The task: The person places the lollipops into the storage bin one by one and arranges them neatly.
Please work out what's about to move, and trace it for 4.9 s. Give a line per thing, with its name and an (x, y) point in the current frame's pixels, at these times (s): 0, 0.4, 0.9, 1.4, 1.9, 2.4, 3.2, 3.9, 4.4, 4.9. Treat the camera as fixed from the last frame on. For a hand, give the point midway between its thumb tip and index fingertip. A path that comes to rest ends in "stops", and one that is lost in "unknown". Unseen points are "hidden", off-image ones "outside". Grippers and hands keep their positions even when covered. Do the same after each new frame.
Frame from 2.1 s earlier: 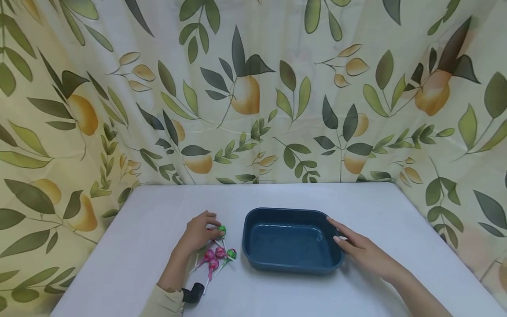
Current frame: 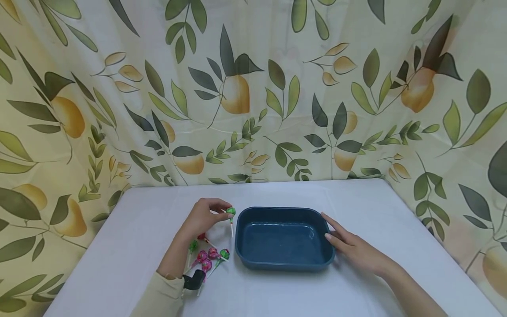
green lollipop: (231, 214) (242, 213) (249, 214) (255, 218) (256, 221) (255, 224) stops
left hand: (241, 212) (253, 210) (260, 212) (265, 217) (265, 219) (265, 221) (264, 222) (265, 220) (266, 220) (254, 218)

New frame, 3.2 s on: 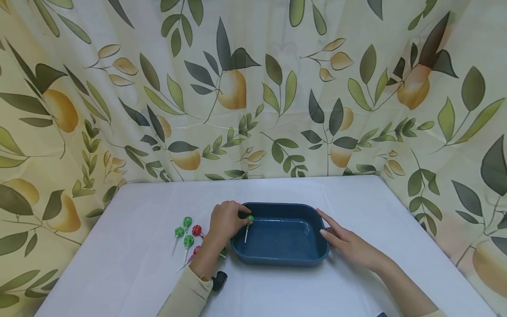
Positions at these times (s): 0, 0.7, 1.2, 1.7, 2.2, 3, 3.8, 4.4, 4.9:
left hand: (260, 217) (261, 216) (262, 216) (251, 214) (237, 214) (200, 216) (188, 229) stops

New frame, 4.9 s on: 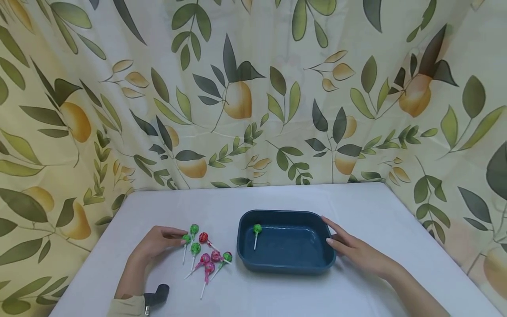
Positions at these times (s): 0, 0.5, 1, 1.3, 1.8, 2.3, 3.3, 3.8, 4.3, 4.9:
green lollipop: (186, 240) (186, 241) (186, 237) (189, 231) (199, 223) (214, 217) (242, 214) (255, 217) (261, 221) (267, 226)
left hand: (196, 239) (196, 239) (194, 236) (198, 230) (208, 221) (222, 215) (250, 212) (264, 214) (270, 218) (277, 223)

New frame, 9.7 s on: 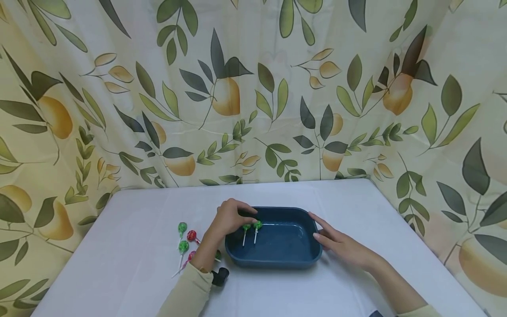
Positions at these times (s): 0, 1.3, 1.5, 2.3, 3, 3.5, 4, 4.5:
left hand: (265, 216) (228, 217) (215, 217) (195, 222) stops

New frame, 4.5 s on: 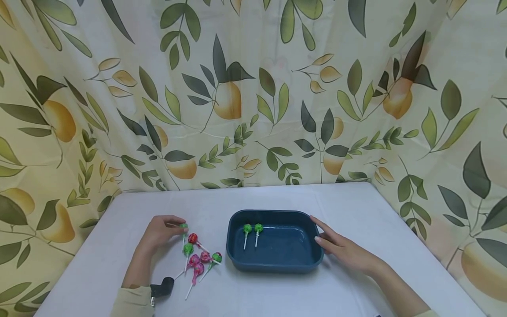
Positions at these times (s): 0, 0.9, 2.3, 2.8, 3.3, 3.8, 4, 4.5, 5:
green lollipop: (184, 229) (196, 219) (236, 211) (251, 215) (262, 221) (270, 225) (270, 226) stops
left hand: (196, 227) (209, 216) (249, 208) (263, 212) (275, 219) (282, 222) stops

